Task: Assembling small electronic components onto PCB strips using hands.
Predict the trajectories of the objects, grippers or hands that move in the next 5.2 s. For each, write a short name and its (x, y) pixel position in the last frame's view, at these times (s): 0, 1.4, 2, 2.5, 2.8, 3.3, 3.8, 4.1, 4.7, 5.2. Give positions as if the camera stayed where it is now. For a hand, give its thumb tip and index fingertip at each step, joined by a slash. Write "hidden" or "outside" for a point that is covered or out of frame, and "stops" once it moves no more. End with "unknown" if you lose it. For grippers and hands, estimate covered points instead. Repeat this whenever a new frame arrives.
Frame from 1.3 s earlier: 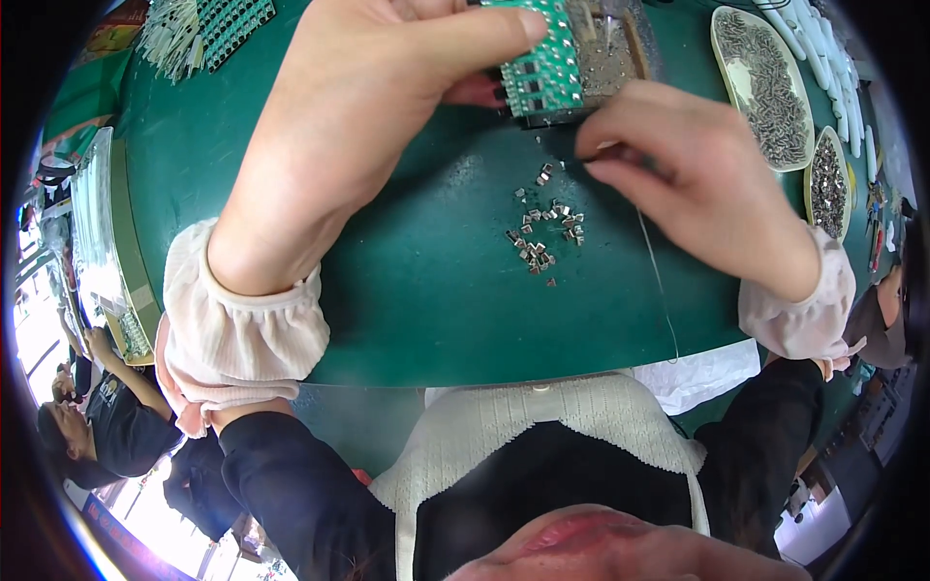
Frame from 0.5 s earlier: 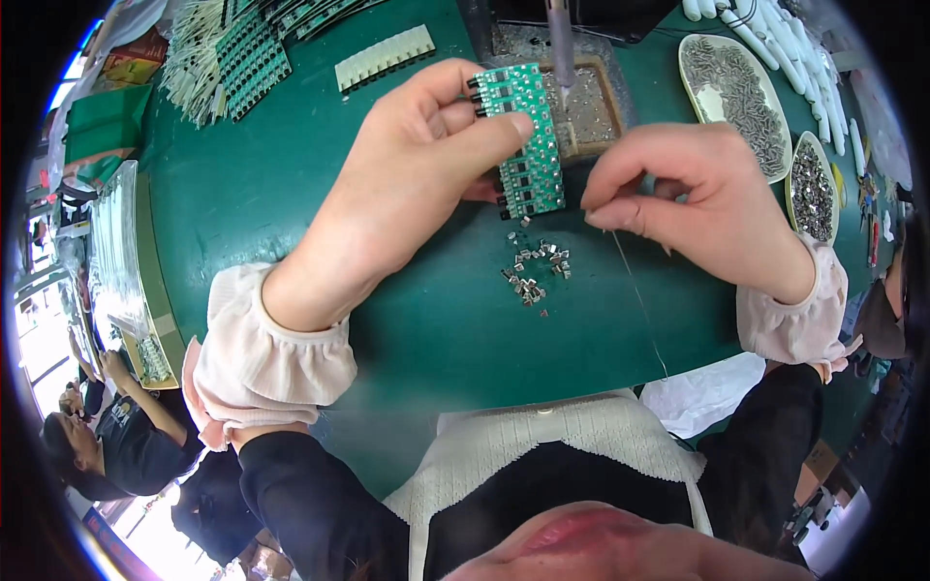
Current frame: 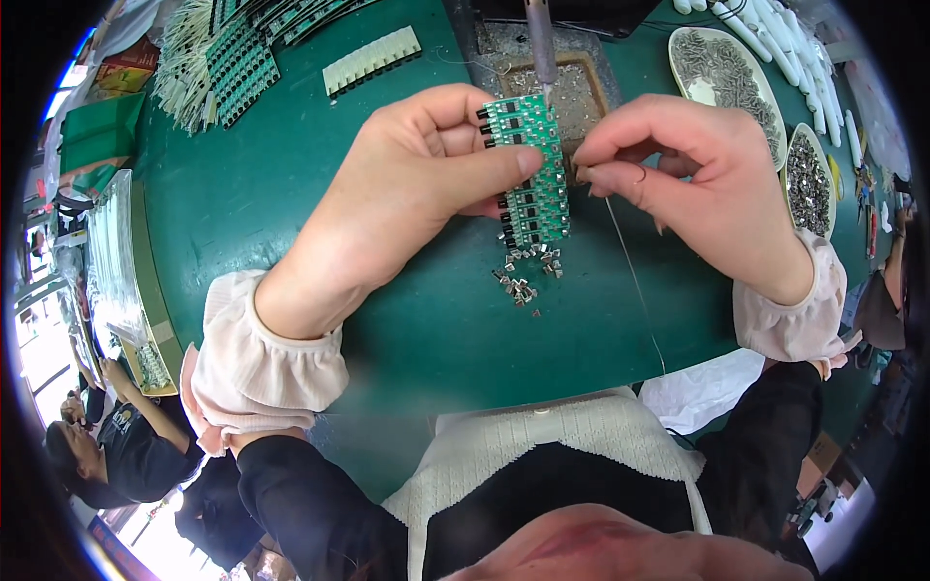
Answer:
green PCB strip: (527, 170) (524, 131) (534, 135) (543, 131) (537, 136) (505, 125) (496, 106) (506, 126) (534, 178) (536, 177)
thin solder wire: (620, 240) (662, 222) (647, 222) (644, 213) (652, 218) (646, 259) (623, 298) (616, 273) (622, 246) (629, 243)
small brownish block: hidden hidden hidden hidden hidden hidden (527, 73) (550, 114) (574, 169) (576, 163)
left hand: (533, 155)/(533, 131) (515, 112)/(507, 72) (517, 119)/(496, 61) (506, 103)/(489, 48) (508, 106)/(490, 47) (484, 93)/(463, 59) (477, 66)/(457, 42) (500, 106)/(487, 77) (536, 151)/(541, 126) (534, 152)/(540, 124)
right hand: (598, 179)/(591, 159) (608, 138)/(618, 121) (597, 128)/(611, 113) (598, 126)/(614, 109) (618, 109)/(640, 103) (598, 187)/(596, 172) (555, 226)/(550, 216) (591, 213)/(577, 200) (598, 179)/(597, 162) (607, 171)/(599, 156)

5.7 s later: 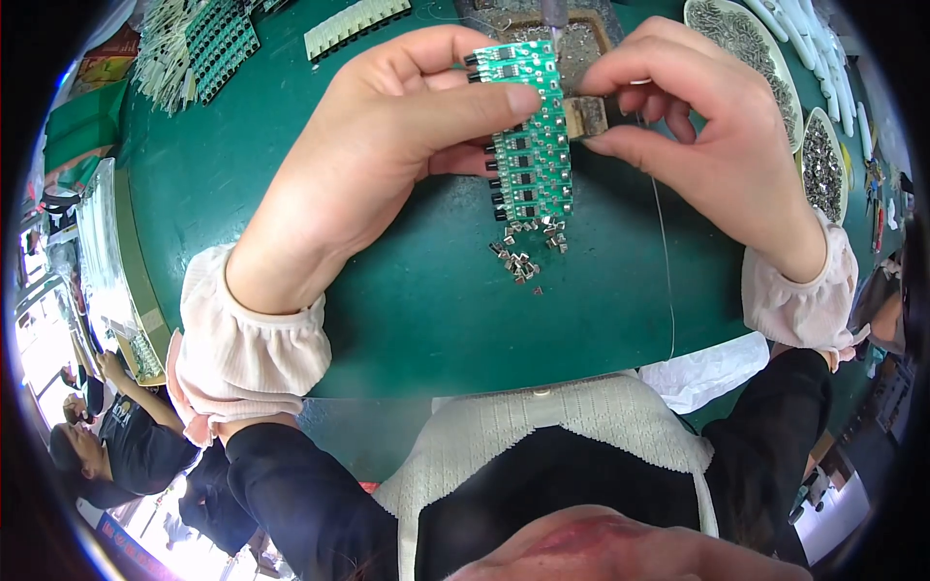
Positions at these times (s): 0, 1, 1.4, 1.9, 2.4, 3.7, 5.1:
green PCB strip: (527, 132) (531, 145) (530, 139) (525, 97) (531, 94) (528, 98) (502, 79)
thin solder wire: (660, 218) (658, 227) (642, 213) (669, 194) (661, 195) (675, 212) (642, 265)
small brownish block: (586, 116) (585, 128) (582, 121) (569, 39) (568, 34) (580, 59) hidden
left hand: (520, 94)/(526, 71) (515, 104)/(506, 62) (518, 102)/(513, 58) (503, 55)/(470, 10) (518, 38)/outside (507, 44)/(466, 7) (492, 30)/(466, 7)
right hand: (613, 143)/(594, 91) (601, 150)/(587, 104) (588, 136)/(587, 96) (597, 74)/(625, 76) (591, 70)/(631, 78) (592, 101)/(632, 97) (578, 192)/(574, 171)

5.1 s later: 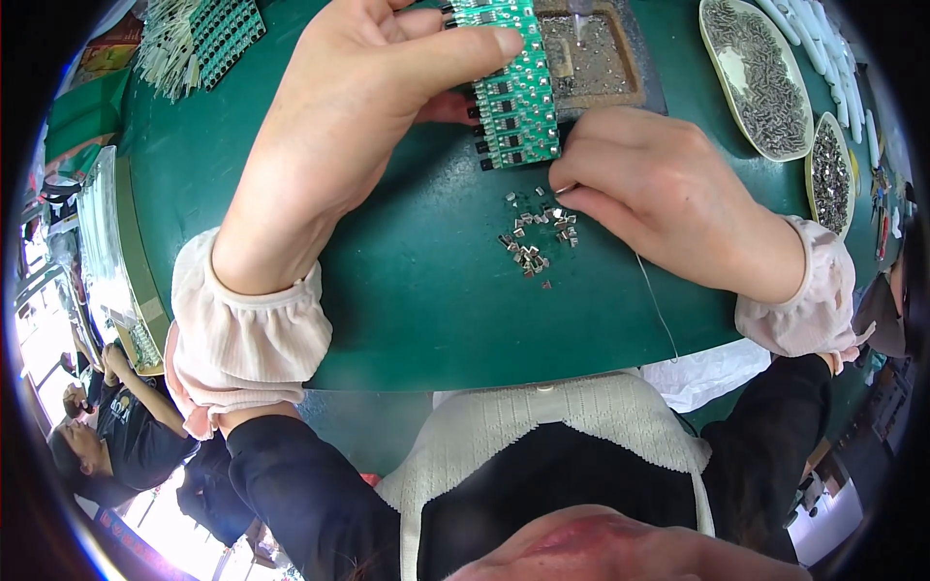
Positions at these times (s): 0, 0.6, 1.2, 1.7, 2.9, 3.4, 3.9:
green PCB strip: (509, 78) (540, 144) (552, 146) (549, 156) (541, 110) (537, 111) (532, 120)
thin solder wire: (642, 269) (633, 221) (672, 228) (670, 233) (678, 216) (687, 235) (653, 280)
small brownish block: hidden hidden hidden (601, 123) (583, 41) (590, 50) hidden
left hand: (500, 30)/(474, 5) (539, 92)/(543, 69) (528, 70)/(540, 74) (532, 101)/(512, 75) (502, 42)/(468, 8) (513, 40)/(470, 2) (518, 60)/(480, 19)
right hand: (581, 194)/(578, 173) (626, 148)/(618, 119) (617, 137)/(605, 107) (625, 144)/(605, 95) (607, 82)/(630, 68) (620, 152)/(629, 127) (578, 224)/(581, 194)

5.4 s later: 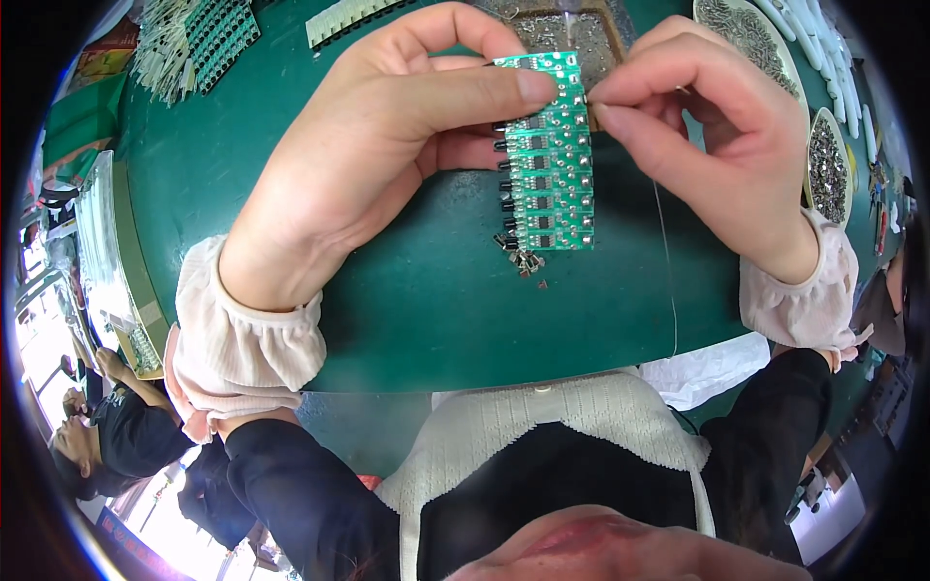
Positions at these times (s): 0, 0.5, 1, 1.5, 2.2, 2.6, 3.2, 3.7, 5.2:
green PCB strip: (548, 151) (547, 154) (543, 146) (546, 122) (541, 113) (535, 110) (529, 134) (538, 166) (548, 174)
thin solder wire: (661, 225) (677, 225) (654, 213) (687, 203) (673, 197) (663, 243) (647, 273) (637, 228) (666, 227)
small brownish block: hidden (600, 101) (597, 91) (588, 33) (585, 24) hidden hidden hidden (598, 110)
left hand: (508, 94)/(489, 71) (525, 92)/(506, 63) (538, 103)/(506, 65) (487, 126)/(430, 59) (507, 45)/(456, 2) (498, 44)/(448, 2) (520, 90)/(480, 44) (523, 138)/(503, 90) (545, 115)/(523, 56)
right hand: (615, 118)/(605, 91) (622, 127)/(602, 77) (609, 115)/(607, 73) (612, 72)/(641, 66) (601, 63)/(625, 55) (618, 188)/(628, 171) (612, 200)/(599, 186) (626, 137)/(624, 123) (636, 131)/(622, 83)

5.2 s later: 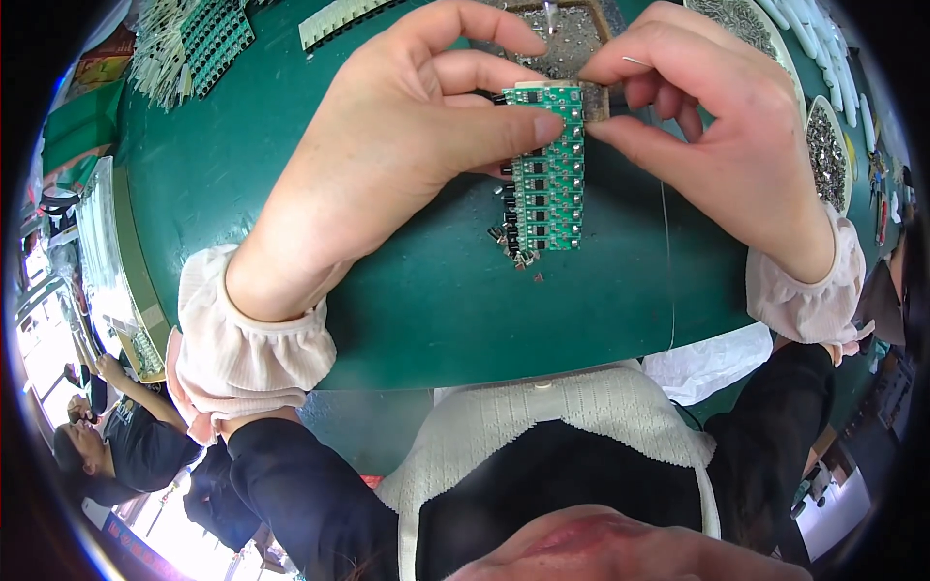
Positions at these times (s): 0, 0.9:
green PCB strip: (546, 166) (547, 128)
thin solder wire: (666, 218) (674, 194)
small brownish block: (596, 102) (583, 27)
left hand: (543, 107)/(521, 49) (525, 74)/(478, 10)
right hand: (634, 123)/(620, 75) (605, 64)/(628, 57)

